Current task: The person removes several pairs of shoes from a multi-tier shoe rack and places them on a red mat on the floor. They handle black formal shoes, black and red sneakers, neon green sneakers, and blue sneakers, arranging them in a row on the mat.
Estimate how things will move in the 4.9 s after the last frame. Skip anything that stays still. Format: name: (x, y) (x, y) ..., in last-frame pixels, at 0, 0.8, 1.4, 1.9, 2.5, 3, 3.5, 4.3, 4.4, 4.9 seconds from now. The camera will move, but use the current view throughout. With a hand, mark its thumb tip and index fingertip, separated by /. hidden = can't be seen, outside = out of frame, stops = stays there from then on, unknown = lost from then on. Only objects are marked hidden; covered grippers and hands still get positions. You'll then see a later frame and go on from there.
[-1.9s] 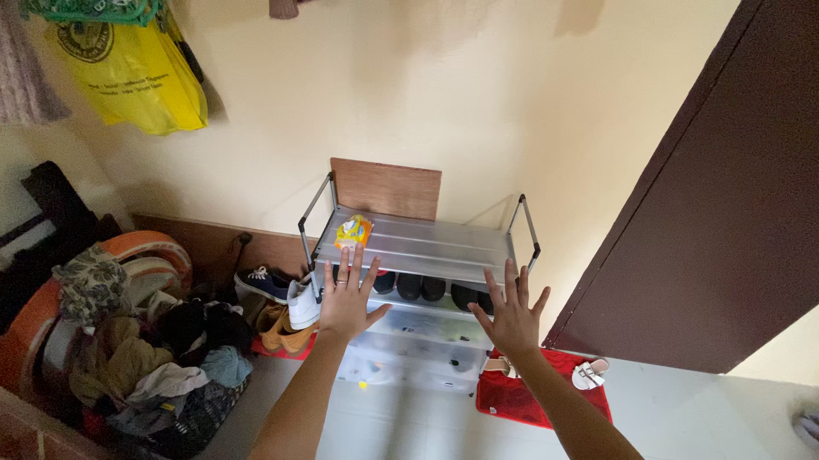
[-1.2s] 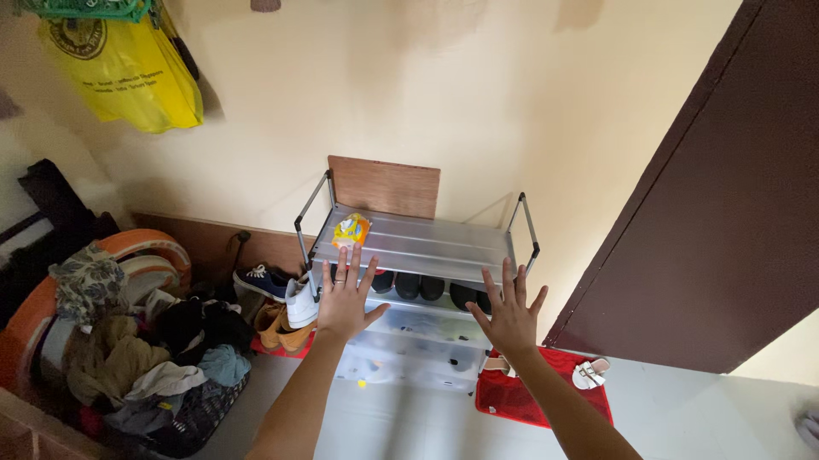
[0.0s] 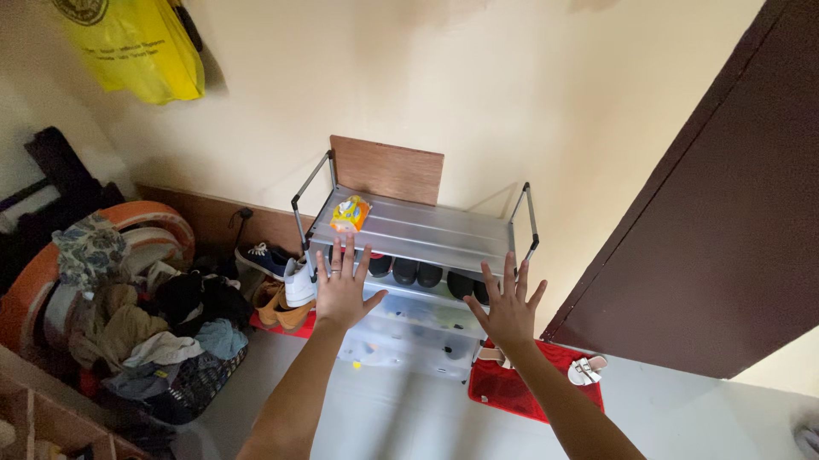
yellow and orange wet wipes pack: (349, 215) (349, 215) (349, 215) (349, 215) (364, 221) (370, 226) (382, 220) (385, 207) (386, 212) (382, 224)
left hand: (386, 292)/(367, 244) (362, 268)/(349, 239) (353, 240)/(345, 227) (365, 231)/(351, 216) (369, 237)/(356, 232) (365, 237)/(361, 237) (366, 218)/(366, 216) (373, 193)/(374, 188) (374, 195)/(374, 194) (364, 204)/(349, 209)
right hand: (466, 299)/(484, 262) (436, 277)/(451, 247) (407, 242)/(415, 218) (394, 231)/(399, 210) (389, 224)/(390, 205) (385, 220)/(385, 202) (388, 216)/(392, 208) (393, 216)/(398, 216) stops

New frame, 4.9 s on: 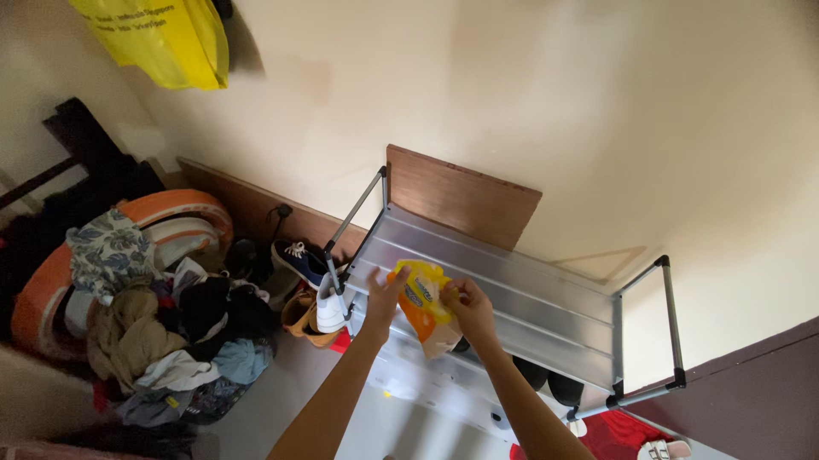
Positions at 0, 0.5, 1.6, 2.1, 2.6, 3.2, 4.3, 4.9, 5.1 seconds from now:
yellow and orange wet wipes pack: (426, 304) (417, 298) (410, 303) (411, 304) (412, 313) (413, 317) (362, 319) (404, 258) (410, 257)
white wet wipe: hidden (429, 282) (472, 275) (447, 284) (427, 299) (421, 303) (370, 311) (407, 253) (413, 253)
left hand: (404, 272)/(383, 268) (414, 280)/(408, 269) (404, 282)/(390, 276) (409, 283)/(398, 277) (413, 293)/(389, 285) (416, 306)/(396, 290) (361, 294)/(346, 293) (384, 333)/(382, 294) (388, 338)/(388, 300)
right hand: (444, 292)/(448, 290) (430, 292)/(438, 287) (484, 269)/(481, 261) (460, 274)/(464, 274) (431, 296)/(431, 281) (433, 302)/(436, 285) (359, 333)/(383, 289) (397, 269)/(431, 248) (402, 268)/(438, 251)

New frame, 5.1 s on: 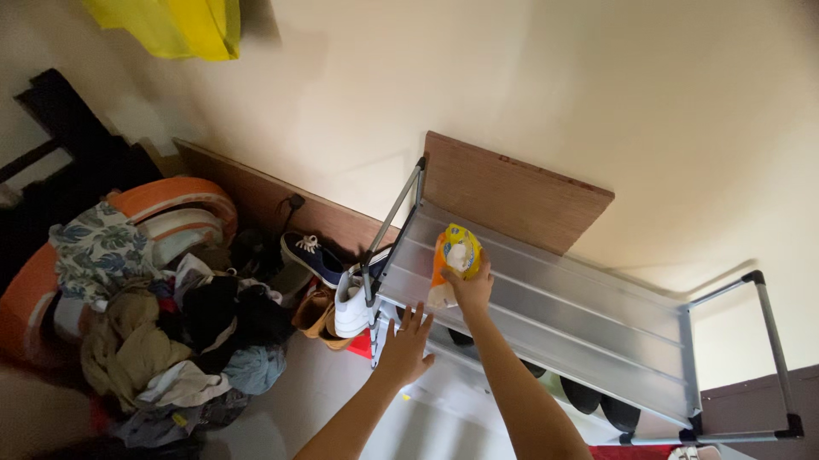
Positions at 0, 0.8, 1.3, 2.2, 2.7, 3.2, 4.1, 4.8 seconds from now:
translucent plastic rack cover flap: hidden hidden hidden (518, 316) (518, 316) (518, 316) (514, 307) (497, 359)
left hand: (432, 360)/(430, 314) (433, 361)/(429, 314) (437, 360)/(434, 311) (483, 339)/(484, 318) (484, 351)/(481, 331) (509, 344)/(502, 317) (451, 258)/(452, 263) (422, 354)/(428, 350)
right hand: (443, 273)/(485, 251) (446, 294)/(484, 269) (476, 346)/(505, 322) (487, 336)/(506, 321) (485, 347)/(502, 332) (541, 358)/(546, 347) (515, 348)/(521, 340) (507, 381)/(503, 374)

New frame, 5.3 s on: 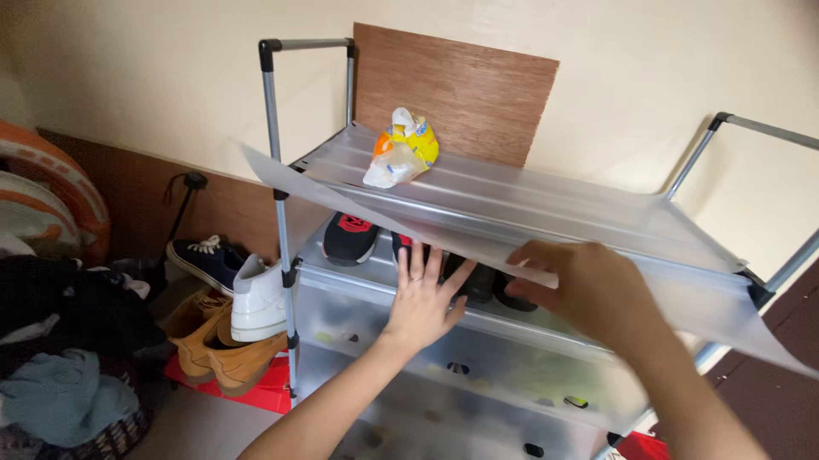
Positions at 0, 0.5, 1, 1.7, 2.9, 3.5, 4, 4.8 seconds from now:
yellow and orange wet wipes pack: (402, 149) (400, 154) (460, 99) (566, 73) (554, 188) stops
white wet wipe: (403, 120) (402, 122) (473, 68) hidden hidden hidden hidden hidden
translucent plastic rack cover flap: (493, 249) (498, 240) (497, 218) (488, 206) (496, 204) (502, 206) (488, 210) (492, 225)
left hand: (464, 300)/(474, 258) (462, 303)/(475, 267) (467, 291)/(476, 251) (471, 243)/(467, 186) (428, 213)/(453, 193) (442, 227)/(437, 200) (443, 229)/(426, 209) (566, 361)/(560, 325)
right hand: (510, 287)/(517, 263) (436, 189)/(411, 183) (468, 138)/(468, 113) (541, 164)/(580, 106) (588, 257)/(576, 224) (620, 256)/(604, 233) (610, 266)/(600, 234) (633, 336)/(651, 309)

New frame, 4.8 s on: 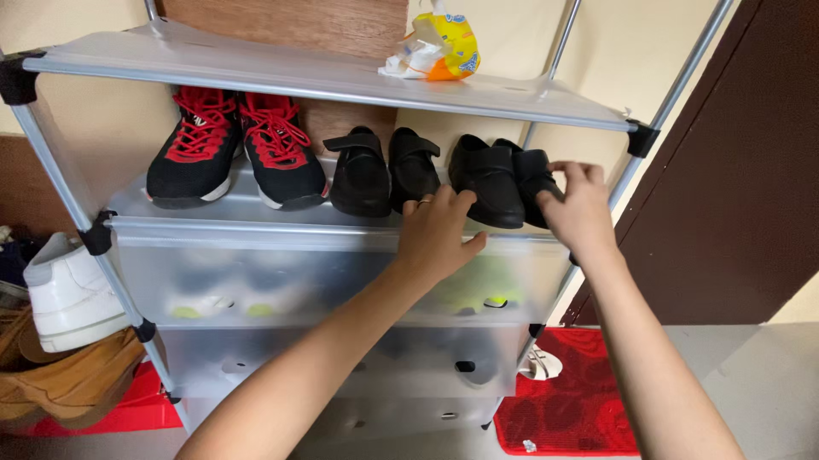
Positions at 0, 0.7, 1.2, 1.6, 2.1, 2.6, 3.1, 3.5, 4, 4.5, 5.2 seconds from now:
black formal shoe: (486, 181) (480, 174) (478, 173) (482, 161) (463, 203) (376, 248) (356, 254) (357, 259) (388, 269) (487, 294) (590, 349)
black formal shoe: (534, 181) (531, 176) (534, 180) (533, 178) (530, 213) (447, 252) (421, 258) (419, 266) (449, 276) (561, 306) (648, 362)
left hand: (483, 239)/(471, 201) (518, 210)/(448, 171) (493, 189)/(446, 183) (493, 192)/(469, 177) (466, 271)/(427, 230) (379, 324)/(345, 262) (353, 333)/(326, 265) (350, 337)/(325, 267) (391, 362)/(353, 278) (495, 391)/(444, 301) (591, 417)/(557, 350)
right hand: (543, 196)/(556, 163) (515, 205)/(554, 179) (526, 190)/(554, 180) (540, 183)/(578, 186) (531, 270)/(538, 251) (442, 317)/(462, 273) (417, 319)/(440, 278) (410, 327)/(430, 286) (437, 339)/(461, 293) (541, 373)/(561, 328) (653, 412)/(650, 378)

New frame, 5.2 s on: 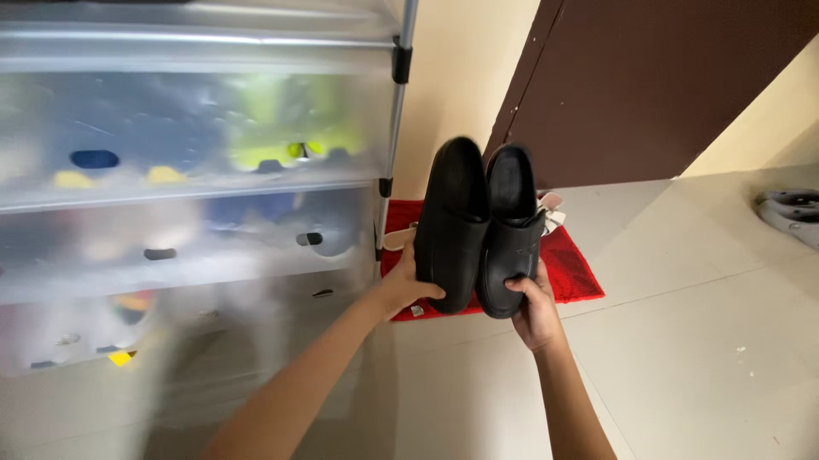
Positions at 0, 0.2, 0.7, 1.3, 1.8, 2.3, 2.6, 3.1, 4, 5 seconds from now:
black formal shoe: (452, 224) (449, 242) (434, 273) (425, 281) (427, 281) (430, 277) (426, 273) (427, 273) (423, 289) (423, 289)
black formal shoe: (509, 230) (499, 246) (477, 273) (462, 280) (464, 277) (465, 275) (462, 272) (462, 272) (462, 277) hidden
left hand: (443, 295)/(421, 231) (446, 298)/(425, 246) (435, 313)/(407, 281) (428, 314)/(398, 294) (440, 339)/(407, 289) (441, 330)/(431, 289) (439, 325)/(430, 284) (436, 328)/(428, 288) (395, 327)/(388, 272) (87, 73)/outside
right hand: (511, 283)/(516, 249) (504, 287)/(509, 259) (479, 305)/(496, 287) (467, 303)/(482, 293) (454, 317)/(482, 291) (459, 323)/(469, 295) (456, 322)/(467, 293) (455, 324)/(468, 294) (404, 301)/(443, 266) (133, 73)/outside

